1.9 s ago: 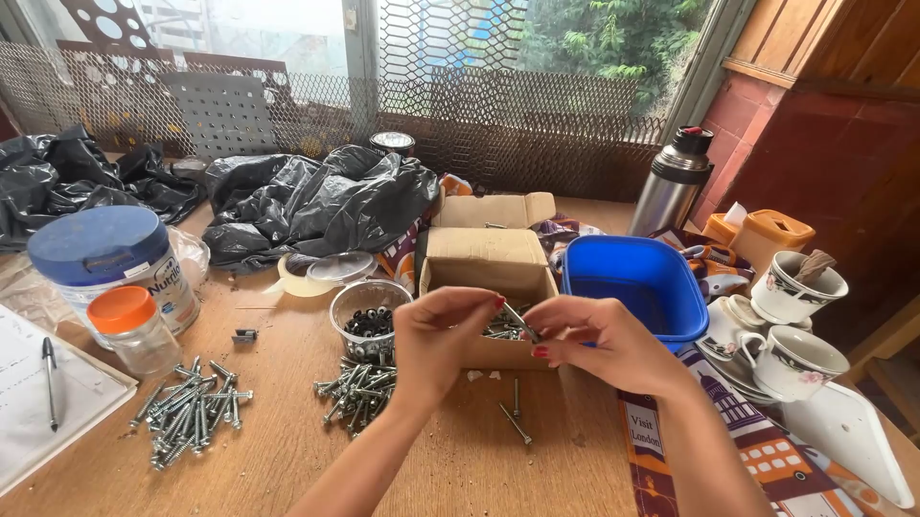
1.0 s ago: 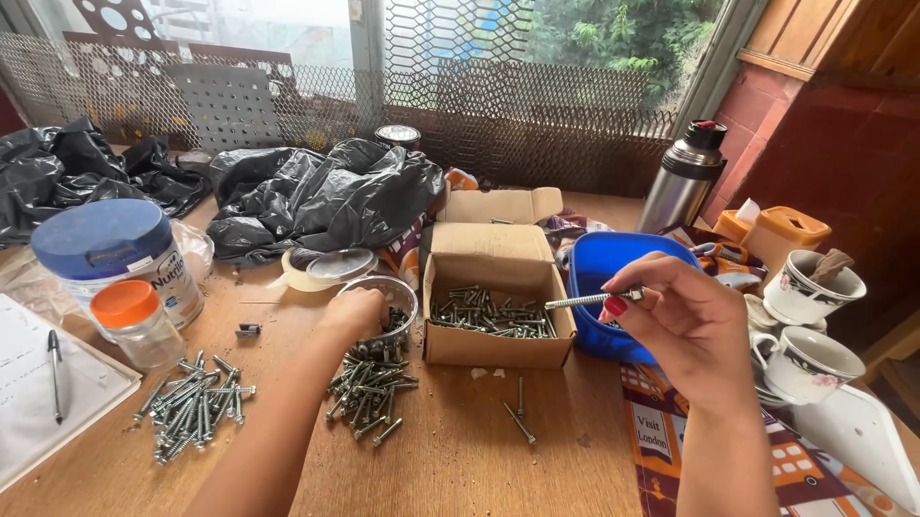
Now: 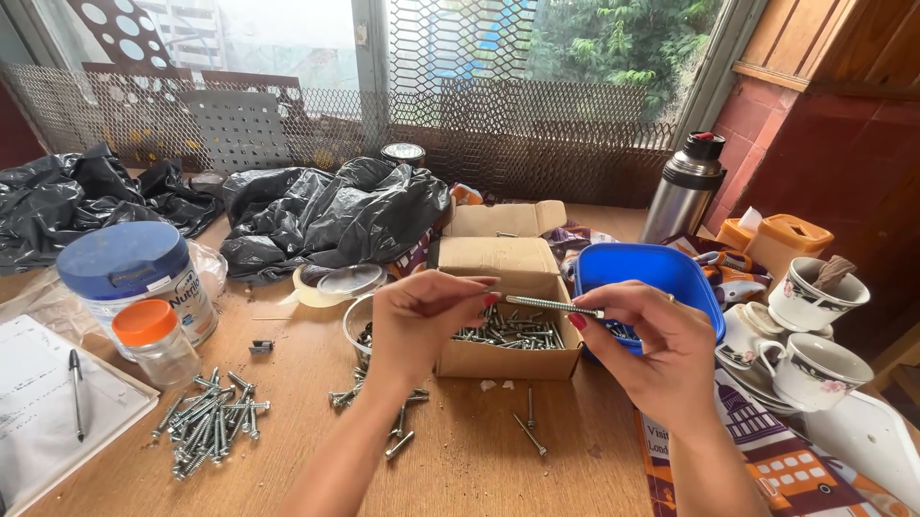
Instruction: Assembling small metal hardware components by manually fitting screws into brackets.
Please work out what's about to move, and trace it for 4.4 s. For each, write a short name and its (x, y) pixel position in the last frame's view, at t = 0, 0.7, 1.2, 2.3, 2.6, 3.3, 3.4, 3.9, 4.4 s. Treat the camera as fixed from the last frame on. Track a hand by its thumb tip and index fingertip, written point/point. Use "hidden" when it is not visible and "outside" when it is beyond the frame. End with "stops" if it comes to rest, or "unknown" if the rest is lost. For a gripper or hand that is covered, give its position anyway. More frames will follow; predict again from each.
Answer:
long silver hex-head screw: (553, 306) (554, 321) (555, 329) (539, 332) (539, 321) (536, 325) (534, 320) (539, 333) (537, 324)
small dark metal nut: (497, 297) (501, 318) (509, 335) (506, 335) (505, 327) (506, 328) (503, 324) (513, 336) (509, 328)
left hand: (489, 305)/(487, 291) (503, 339)/(499, 307) (514, 355)/(513, 330) (513, 351)/(512, 328) (508, 343)/(508, 316) (509, 343)/(509, 318) (505, 341)/(505, 315) (514, 352)/(516, 329) (510, 344)/(510, 320)
right hand: (579, 319)/(581, 307) (580, 339)/(587, 328) (583, 338)/(593, 321) (581, 320)/(576, 366) (569, 334)/(570, 314) (576, 321)/(548, 314) (563, 336)/(560, 297) (578, 320)/(580, 364) (565, 336)/(569, 318)

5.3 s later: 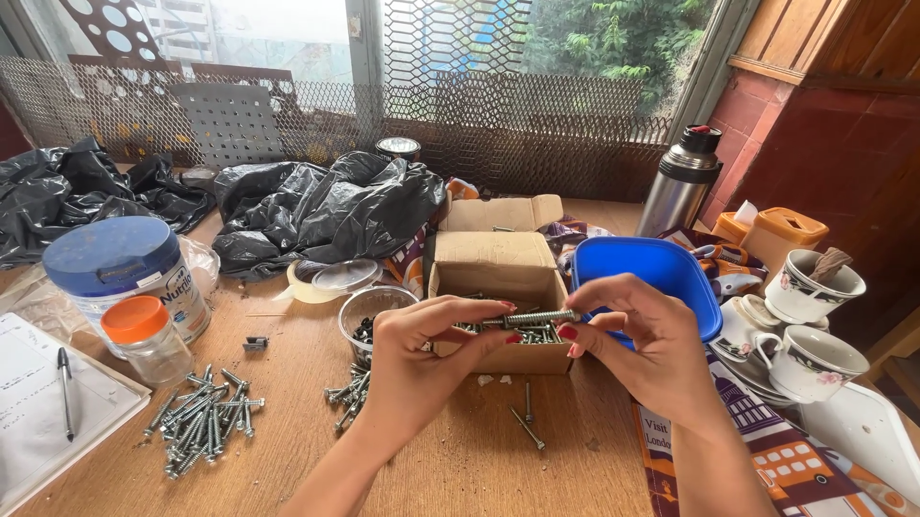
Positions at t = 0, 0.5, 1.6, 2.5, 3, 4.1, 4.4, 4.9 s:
small dark metal nut: (507, 322) (518, 337) (509, 323) (509, 323) (517, 332) (519, 333) (514, 327) (521, 336)
left hand: (509, 337)/(509, 310) (522, 353)/(522, 324) (510, 337)/(510, 311) (510, 339)/(512, 313) (516, 344)/(518, 322) (519, 347)/(522, 323) (516, 341)/(516, 317) (523, 351)/(524, 323)
right hand: (566, 331)/(571, 309) (581, 307)/(604, 370) (560, 332)/(561, 290) (562, 336)/(568, 303) (569, 317)/(572, 355) (574, 312)/(571, 362) (561, 333)/(565, 317) (571, 313)/(578, 360)

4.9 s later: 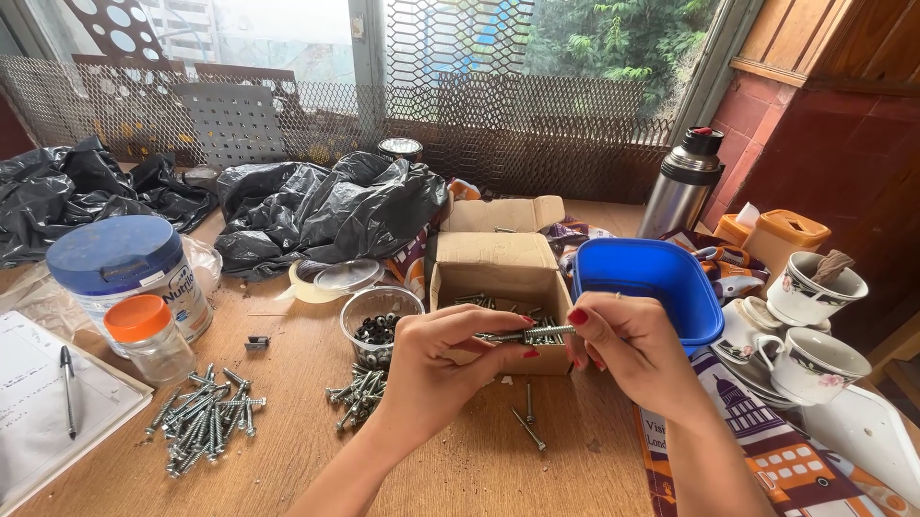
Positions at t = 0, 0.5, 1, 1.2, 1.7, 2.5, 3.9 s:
right hand: (574, 313)/(581, 361) (563, 330)/(559, 314) (572, 306)/(582, 366) (552, 336)/(554, 310) (567, 319)/(560, 336) (555, 332)/(552, 321) (568, 317)/(558, 344)

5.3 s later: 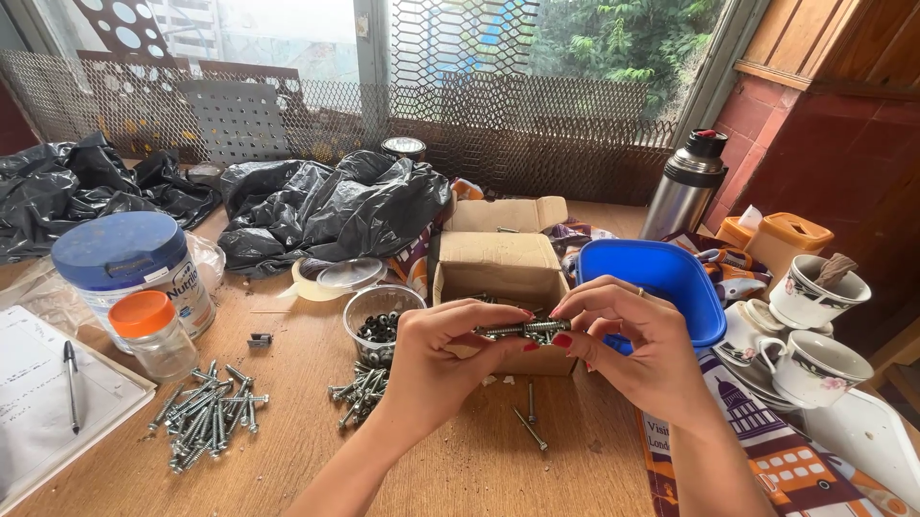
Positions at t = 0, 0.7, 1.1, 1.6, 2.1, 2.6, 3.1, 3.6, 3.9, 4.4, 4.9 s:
right hand: (561, 336)/(559, 320) (567, 318)/(572, 372) (558, 340)/(559, 322) (564, 330)/(557, 341) (553, 346)/(556, 320) (557, 342)/(553, 331) (567, 324)/(568, 362) (558, 342)/(558, 328) (561, 337)/(558, 343) (548, 354)/(552, 326) (558, 342)/(557, 337)

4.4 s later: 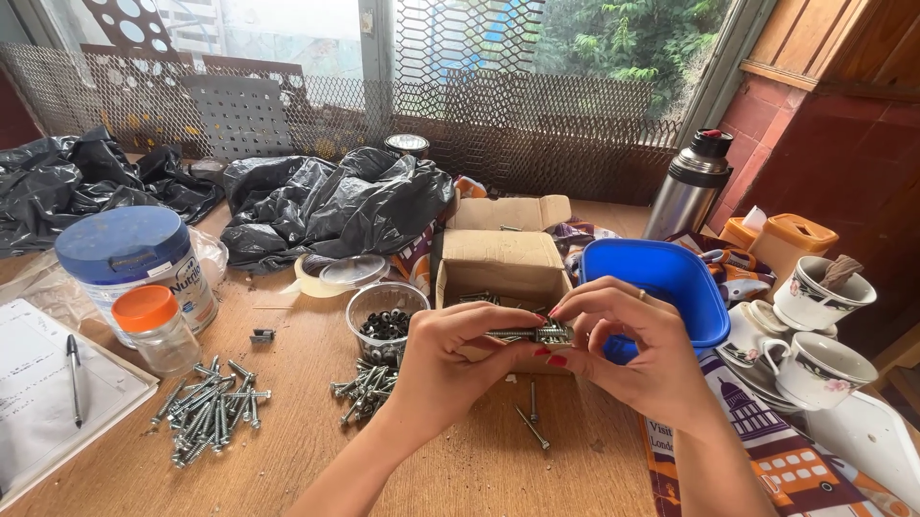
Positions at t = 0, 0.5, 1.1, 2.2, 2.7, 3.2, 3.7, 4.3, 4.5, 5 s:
long silver hex-head screw: (528, 333) (527, 336) (526, 331) (529, 339) (518, 314) stops
small dark metal nut: (539, 335) (540, 336) (537, 332) (542, 341) (519, 308) (524, 314) (525, 320) (522, 315) (524, 320) (519, 314)
left hand: (537, 348)/(540, 325) (538, 350)/(542, 325) (534, 344)/(538, 319) (545, 358)/(545, 334) (523, 314)/(527, 287) (517, 320)/(537, 303) (517, 326)/(531, 307) (517, 321)/(533, 301) (513, 327)/(523, 306) (513, 319)/(528, 300)
right hand: (553, 352)/(557, 324) (563, 340)/(562, 336) (554, 344)/(557, 319) (566, 320)/(585, 373) (551, 323)/(512, 312) (523, 343)/(503, 340) (513, 358)/(504, 342) (515, 347)/(499, 337) (506, 356)/(501, 335) (519, 337)/(499, 332)

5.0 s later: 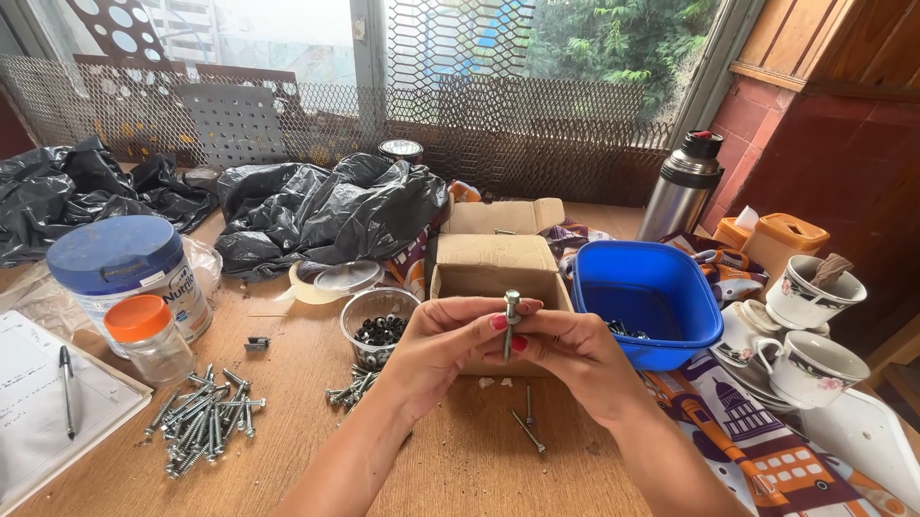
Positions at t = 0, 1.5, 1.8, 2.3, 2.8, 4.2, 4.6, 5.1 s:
right hand: (511, 339)/(492, 335) (499, 348)/(492, 327) (511, 343)/(497, 335) (492, 361)/(501, 327) (501, 349)/(498, 334) (496, 351)/(496, 331) (498, 349)/(498, 337) (508, 333)/(488, 323)

